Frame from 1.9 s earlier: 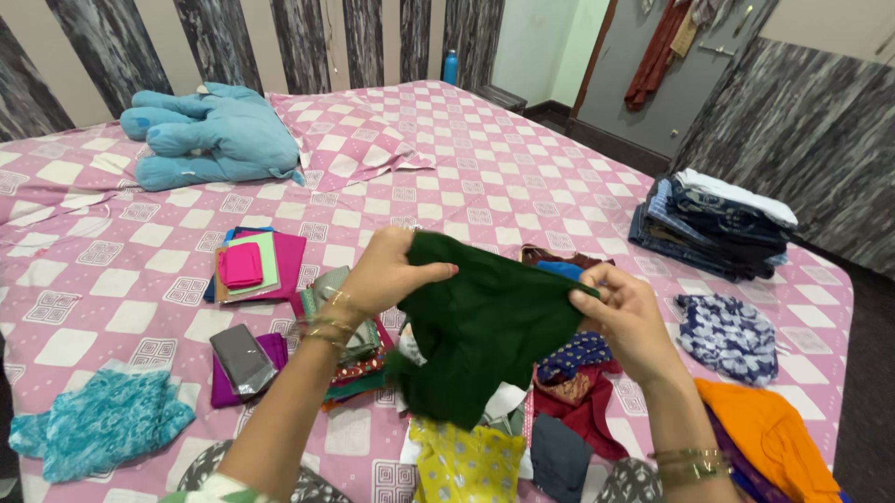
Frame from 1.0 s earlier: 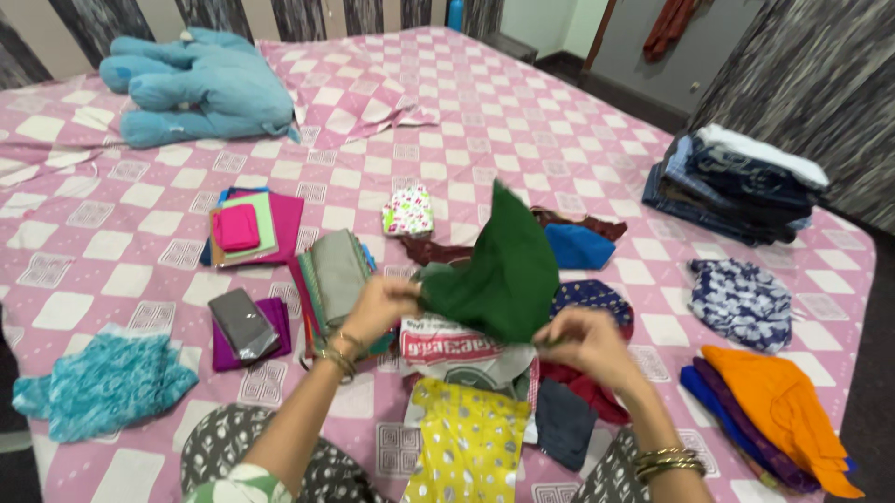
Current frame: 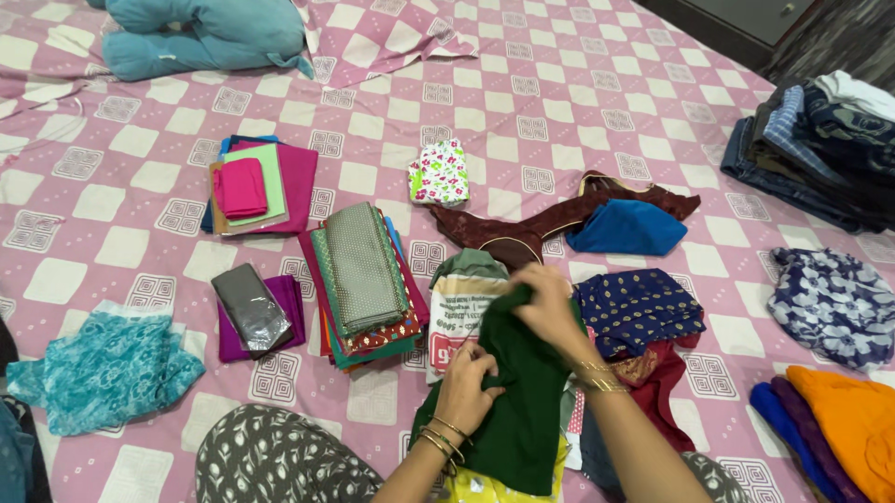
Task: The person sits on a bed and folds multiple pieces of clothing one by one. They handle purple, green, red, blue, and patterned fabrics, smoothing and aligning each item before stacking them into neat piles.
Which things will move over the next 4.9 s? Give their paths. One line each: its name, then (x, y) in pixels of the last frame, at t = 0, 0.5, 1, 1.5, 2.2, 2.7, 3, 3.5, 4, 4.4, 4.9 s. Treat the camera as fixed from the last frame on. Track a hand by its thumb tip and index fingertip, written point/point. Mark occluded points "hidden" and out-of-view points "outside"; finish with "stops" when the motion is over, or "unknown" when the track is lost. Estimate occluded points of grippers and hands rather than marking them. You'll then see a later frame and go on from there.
dark green blouse: (515, 391) (526, 379) (526, 377) (528, 383) (540, 373) (536, 368) (529, 365) (532, 366) (539, 374) (527, 378) (515, 375)
left hand: (501, 393)/(488, 376) (509, 355)/(485, 363) (499, 309)/(503, 292) (538, 330)/(543, 313) (520, 305)/(517, 292) (514, 288)/(513, 277) (497, 283)/(510, 268) (519, 330)/(526, 325) (547, 372)/(559, 339) (521, 334)/(529, 324) (507, 333)/(510, 286)
right hand: (527, 307)/(512, 285) (600, 359)/(599, 347) (605, 360)/(602, 350) (547, 339)/(557, 313) (579, 315)/(589, 314) (606, 315)/(606, 307) (578, 311)/(598, 299) (590, 383)/(594, 389) (650, 324)/(637, 334) (575, 299)/(571, 293) (556, 328)/(568, 306)

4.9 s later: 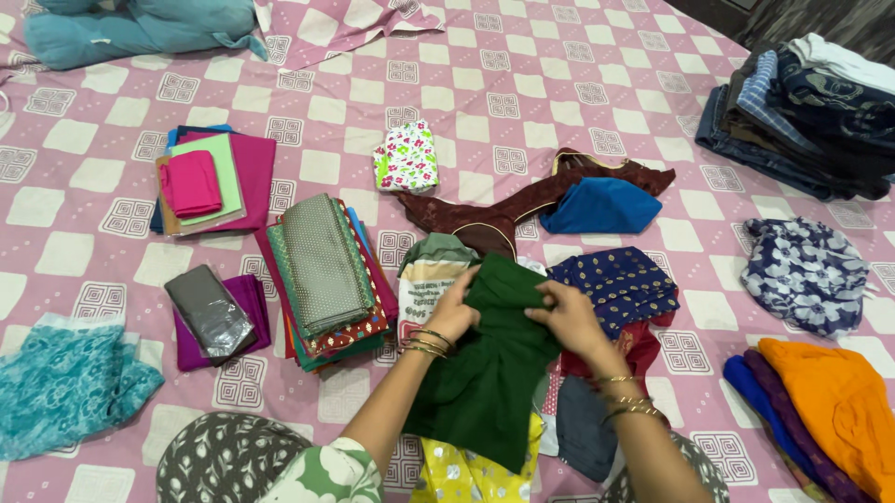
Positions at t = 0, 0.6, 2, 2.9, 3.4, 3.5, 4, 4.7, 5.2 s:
left hand: (480, 318)/(482, 268) (431, 360)/(426, 355) (400, 400)/(384, 364) (439, 374)/(435, 346) (487, 389)/(484, 349) (495, 404)/(493, 352) (488, 420)/(510, 374) (492, 423)/(498, 385) (423, 380)/(398, 363)
right hand: (529, 311)/(541, 286) (530, 295)/(547, 287) (492, 482)/(490, 457) (461, 455)/(458, 433) (547, 308)/(576, 303) (548, 296)/(574, 290) (546, 306)/(552, 307) (438, 342)/(443, 305) (457, 402)/(461, 359)

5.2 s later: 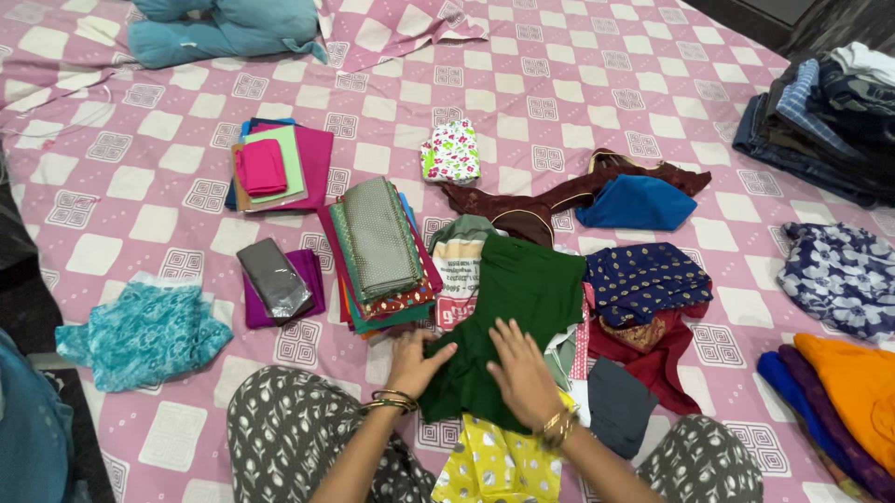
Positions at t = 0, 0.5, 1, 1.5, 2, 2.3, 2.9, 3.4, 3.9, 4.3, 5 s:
dark green blouse: (510, 321) (533, 336) (550, 340) (522, 368) (537, 344) (538, 350) (543, 357) (545, 374) (707, 370) outside outside
left hand: (457, 348)/(434, 334) (486, 344)/(489, 337) (475, 354)/(513, 295) (450, 368)/(484, 361) (488, 328)/(494, 327) (503, 330)/(485, 333) (506, 366)/(539, 333) (504, 347)/(489, 334) (555, 276)/(543, 270) (664, 360)/(658, 360) (664, 354)/(659, 347)
right hand: (489, 365)/(493, 328) (486, 430)/(508, 370) (535, 419)/(518, 396) (539, 430)/(510, 397) (567, 371)/(554, 372) (545, 397)/(542, 395) (560, 374)/(552, 374) (518, 405)/(518, 350) (658, 339)/(640, 330) outside (798, 352)/(839, 345)

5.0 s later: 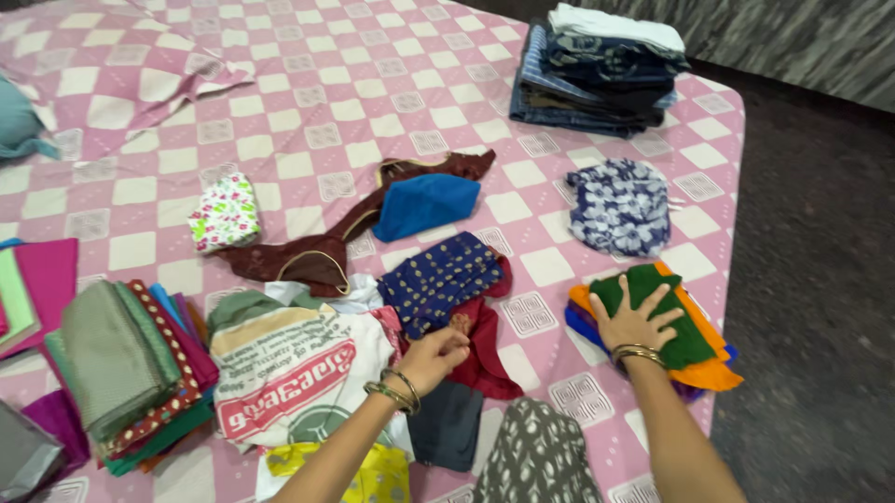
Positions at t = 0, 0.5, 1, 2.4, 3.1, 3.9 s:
dark green blouse: (650, 310) (639, 310) (620, 331) stops
navy blouse with gold motifs: (439, 281) (439, 281) (433, 273) (349, 347) (468, 326) (659, 311)
red blouse with gold border: (480, 347) (480, 347) (480, 347) (480, 347) (480, 347) (464, 322)
left hand: (466, 352)/(466, 345) (378, 353)/(384, 341) (347, 367)/(352, 358) (276, 336)/(302, 335) (458, 330)/(467, 297) (468, 346)/(464, 318)
right hand: (592, 297)/(625, 277) (570, 301)/(629, 285) (415, 285)/(429, 281) (362, 363)/(372, 327) (476, 375)/(479, 329) (632, 364)/(630, 303)

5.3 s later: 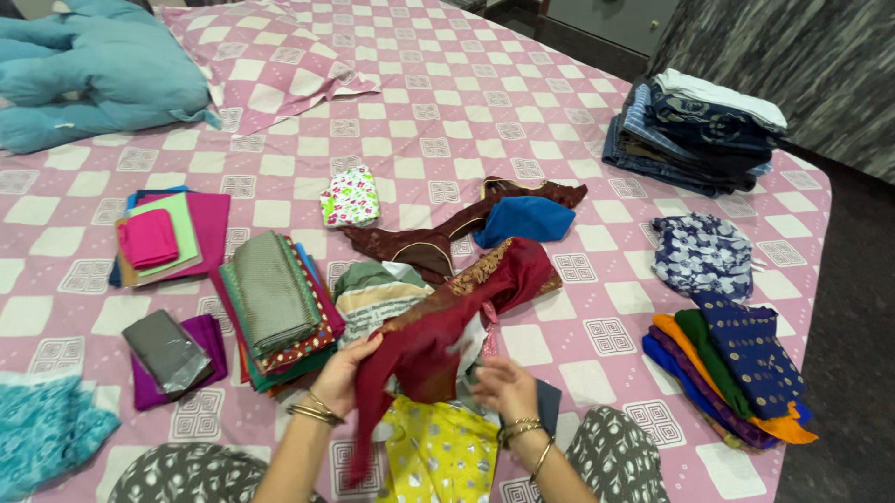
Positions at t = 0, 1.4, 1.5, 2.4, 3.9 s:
red blouse with gold border: (445, 328) (428, 345) (426, 349) (413, 338) (368, 273)
left hand: (380, 341)/(395, 336) (335, 323)/(342, 292) (333, 360)/(368, 315) (304, 291)/(281, 278) (334, 257)/(335, 251)
right hand: (481, 372)/(483, 361) (507, 274)/(516, 276) (507, 313)/(506, 310) (502, 365)/(500, 348) (594, 225)/(591, 211)

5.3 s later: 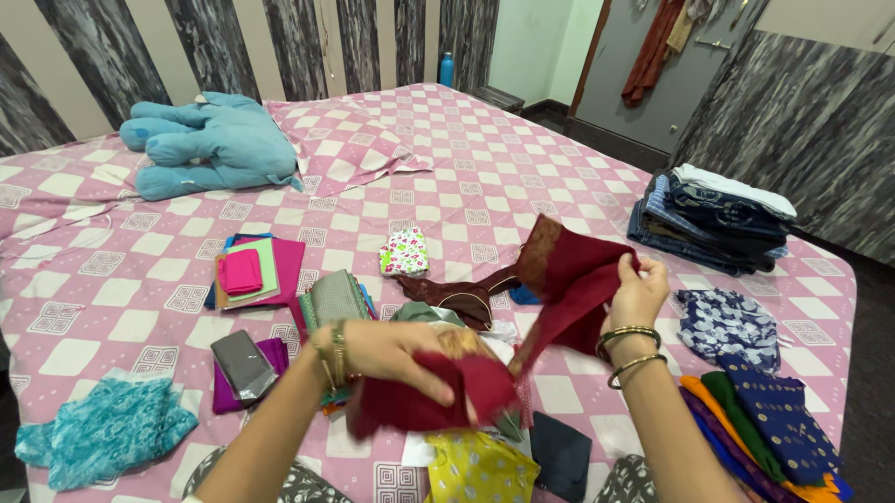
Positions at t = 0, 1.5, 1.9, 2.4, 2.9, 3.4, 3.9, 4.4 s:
red blouse with gold border: (538, 328) (519, 360) (521, 306) (475, 387) (480, 370) (504, 443) (466, 449) (473, 459)
left hand: (455, 391)/(466, 391) (448, 296)/(451, 289) (430, 285)/(414, 272) (389, 410)/(401, 406) (440, 269)/(441, 257) (493, 414)/(502, 404) (428, 407)/(436, 428) (450, 456)/(438, 437)
right hand: (623, 251)/(631, 262) (590, 276)/(586, 272) (575, 306)/(583, 301) (489, 461)/(485, 444) (558, 350)/(559, 336) (569, 379)/(569, 374) (479, 473)/(467, 458) (488, 437)/(498, 420)

